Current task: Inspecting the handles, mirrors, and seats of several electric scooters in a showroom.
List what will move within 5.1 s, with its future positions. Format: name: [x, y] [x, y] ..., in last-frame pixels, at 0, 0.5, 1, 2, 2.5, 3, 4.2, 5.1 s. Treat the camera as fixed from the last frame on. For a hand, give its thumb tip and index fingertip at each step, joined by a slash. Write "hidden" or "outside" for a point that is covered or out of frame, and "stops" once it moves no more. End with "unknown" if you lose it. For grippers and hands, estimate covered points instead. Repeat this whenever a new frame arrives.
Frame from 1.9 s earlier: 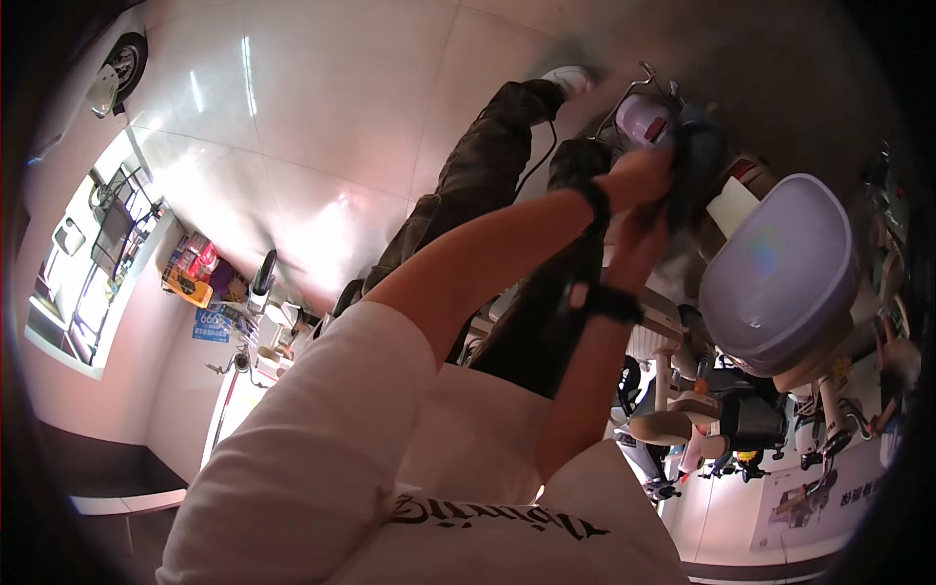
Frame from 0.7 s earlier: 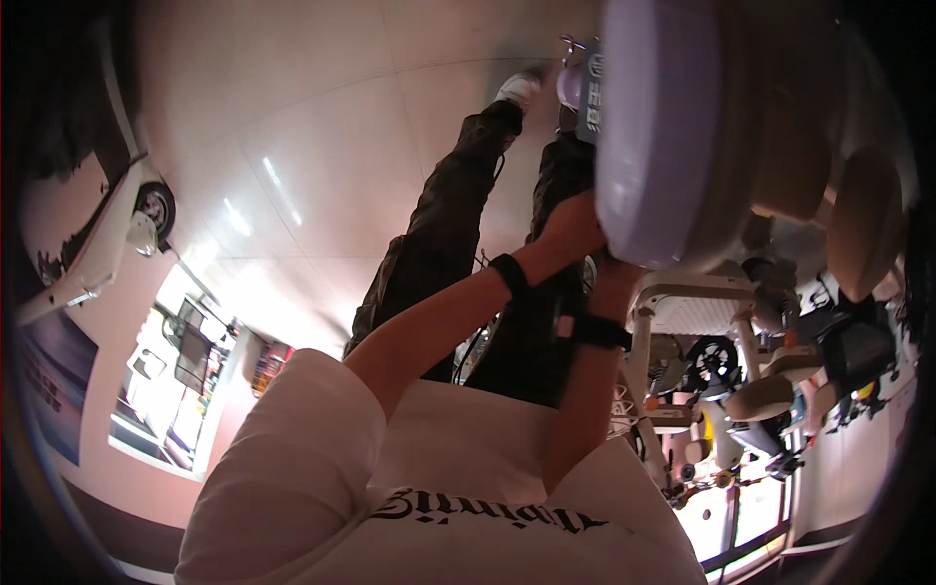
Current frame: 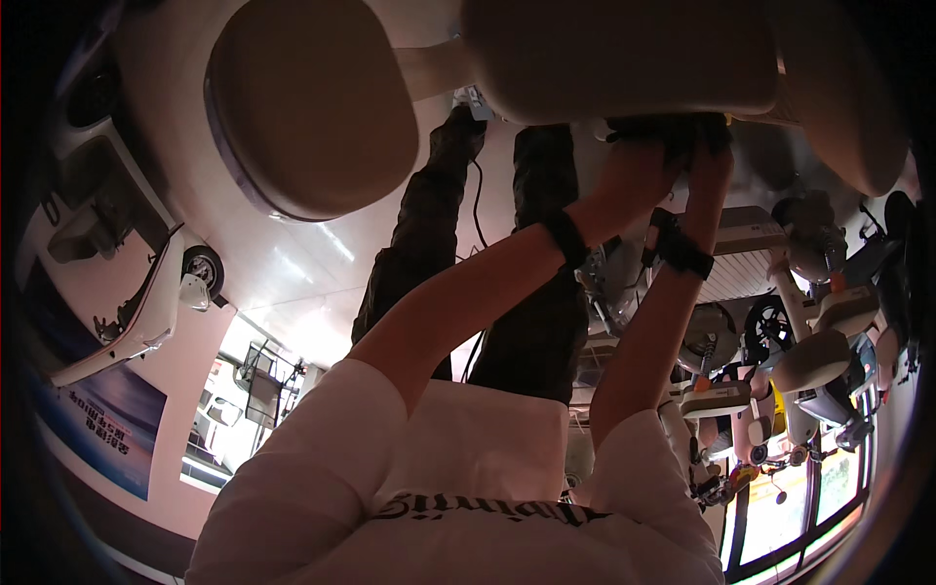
dark gray cleaning cloth with yellow lining: [676, 133] [632, 129] [647, 284] [589, 506] [634, 517] [630, 538] [678, 545] [670, 536]
left hand: [679, 163]/[661, 155] [634, 149]/[613, 124] [522, 243]/[520, 227] [589, 291]/[594, 256] [656, 464]/[667, 444] [603, 551]/[621, 558] [671, 543]/[684, 546] [677, 532]/[686, 539]
right hand: [699, 122]/[694, 123] [636, 138]/[652, 132] [626, 314]/[627, 309] [592, 515]/[598, 504] [590, 517]/[623, 524] [590, 530]/[611, 526] [655, 548]/[679, 551] [664, 538]/[681, 538]

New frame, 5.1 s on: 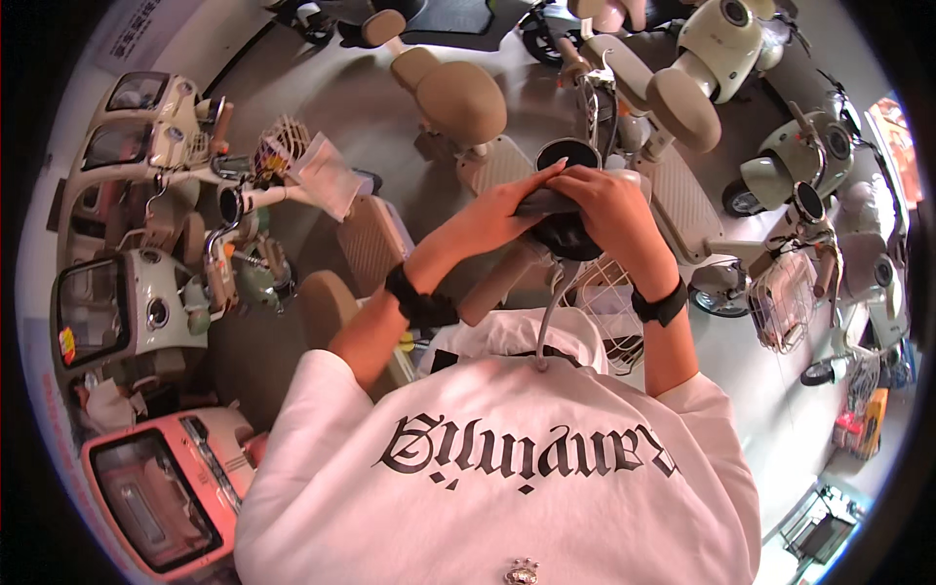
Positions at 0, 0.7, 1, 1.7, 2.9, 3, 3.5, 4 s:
dark gray cleaning cloth with yellow lining: [556, 219] [562, 233] [594, 217] [539, 360] [591, 122] [589, 161] [598, 149] [579, 183]
left hand: [542, 220]/[564, 163] [512, 261]/[561, 231] [569, 216]/[609, 207] [481, 364]/[521, 403] [568, 139]/[589, 128] [571, 189]/[601, 180] [610, 199]/[634, 197] [546, 220]/[585, 219]
right hand: [578, 207]/[558, 186] [565, 287]/[550, 251] [609, 245]/[605, 206] [479, 425]/[514, 400] [480, 318]/[528, 290] [497, 325]/[547, 296] [554, 160]/[581, 137] [573, 173]/[601, 169]

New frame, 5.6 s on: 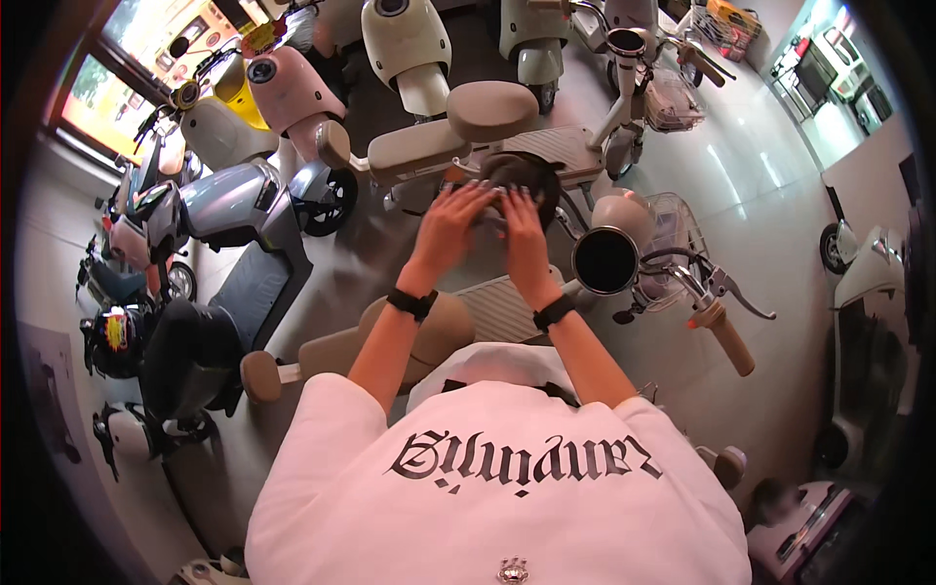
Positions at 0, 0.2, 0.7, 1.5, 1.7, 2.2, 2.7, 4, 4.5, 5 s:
dark gray cleaning cloth with yellow lining: [515, 186] [517, 191] [492, 172] [499, 174] [485, 207] [480, 338] [479, 277] [583, 314] [459, 283] [446, 319]
left hand: [474, 226]/[495, 195] [500, 231]/[518, 199] [467, 185]/[479, 163] [475, 187]/[476, 177] [456, 236]/[458, 217] [464, 333]/[465, 322] [453, 252]/[470, 250] [564, 295]/[576, 285] [384, 382]/[373, 372] [446, 373]/[434, 339]
right hand: [512, 228]/[507, 193] [535, 232]/[526, 201] [498, 193]/[488, 181] [493, 181]/[488, 164] [477, 229]/[468, 213] [496, 329]/[496, 319] [511, 271]/[504, 260] [609, 314]/[600, 310] [465, 280]/[465, 267] [462, 342]/[444, 331]

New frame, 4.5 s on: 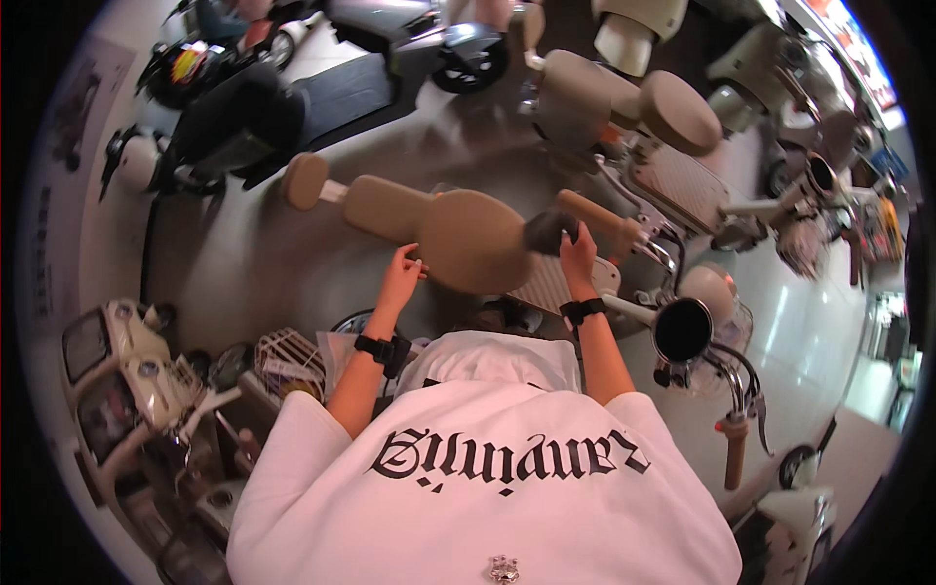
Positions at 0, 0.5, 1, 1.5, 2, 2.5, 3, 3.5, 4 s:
dark gray cleaning cloth with yellow lining: [550, 231] [513, 250] [550, 231] [515, 203] [463, 346] [520, 231] [465, 210] [469, 193] [429, 287]
left hand: [419, 264]/[416, 248] [478, 295]/[492, 261] [457, 219]/[444, 212] [459, 230]/[445, 220] [455, 229]/[444, 216] [454, 221]/[444, 178] [451, 254]/[457, 212] [448, 212]/[451, 203] [439, 317]/[434, 318]
right hand: [557, 234]/[565, 222] [511, 279]/[503, 258] [538, 224]/[541, 227] [518, 227]/[514, 214] [479, 337]/[480, 331] [526, 249]/[532, 235] [459, 248]/[451, 218] [444, 208]/[444, 211] [438, 319]/[437, 317]

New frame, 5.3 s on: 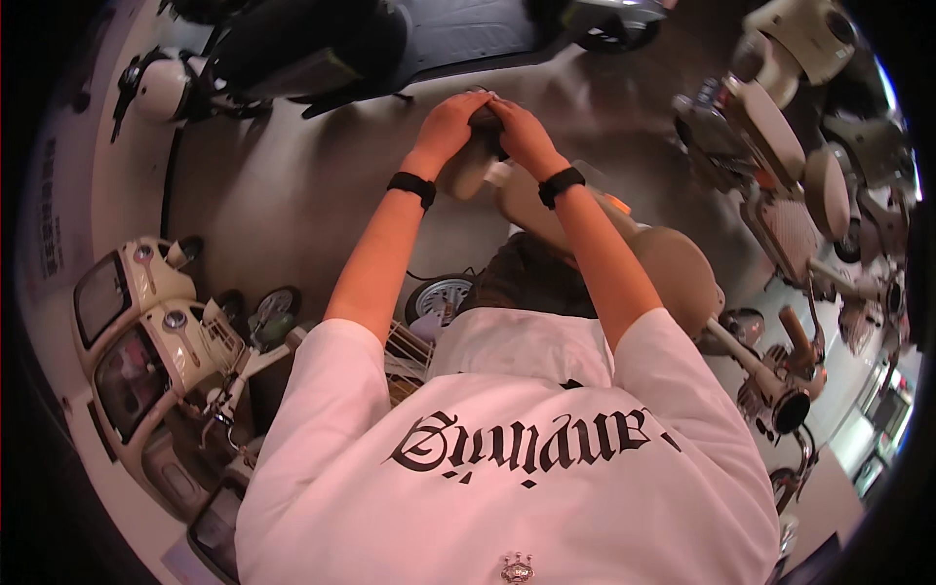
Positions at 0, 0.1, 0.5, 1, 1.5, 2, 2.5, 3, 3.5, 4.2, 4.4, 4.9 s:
dark gray cleaning cloth with yellow lining: [484, 129] [462, 129] [473, 140] [502, 132] [467, 184] [476, 234] [454, 216] [472, 219] [599, 180] [590, 197] stops
left hand: [472, 119]/[496, 98] [442, 138]/[464, 110] [458, 181]/[469, 141] [479, 130]/[508, 134] [431, 227]/[452, 204] [469, 222]/[474, 219] [460, 229]/[470, 211] [469, 210]/[481, 209] [574, 180]/[574, 162] [593, 215]/[601, 201] [580, 198]/[587, 195] [579, 200]/[576, 196]
right hand: [508, 127]/[490, 104] [479, 137]/[460, 113] [490, 182]/[470, 151] [507, 158]/[505, 137] [459, 230]/[459, 212] [494, 238]/[491, 236] [478, 206]/[470, 200] [505, 212]/[499, 208] [620, 213]/[618, 185] [610, 222]/[605, 219] [598, 212]/[594, 204] [596, 208]/[594, 210]

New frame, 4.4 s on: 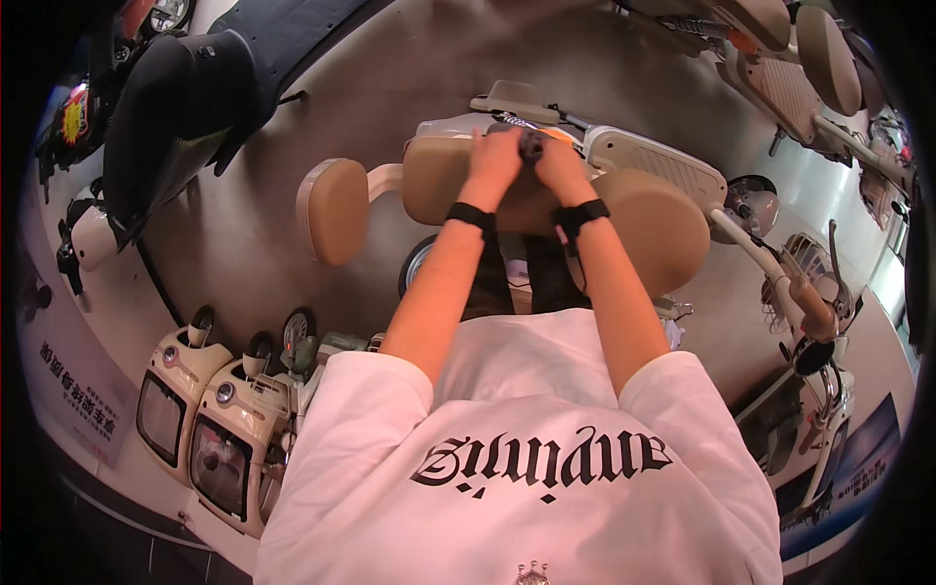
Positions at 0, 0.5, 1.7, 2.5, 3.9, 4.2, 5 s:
dark gray cleaning cloth with yellow lining: [522, 143] [523, 141] [492, 124] [468, 137] [510, 258] [472, 207] [507, 202]
left hand: [505, 150]/[512, 140] [507, 147]/[503, 141] [423, 147]/[430, 130] [450, 191]/[439, 161] [439, 185]/[424, 162] [428, 186]/[410, 164] [435, 173]/[416, 147]
right hand: [534, 157]/[527, 146] [533, 146]/[532, 147] [471, 139]/[470, 136] [457, 174]/[462, 159] [520, 267]/[516, 259] [458, 222]/[467, 212] [508, 202]/[514, 202]

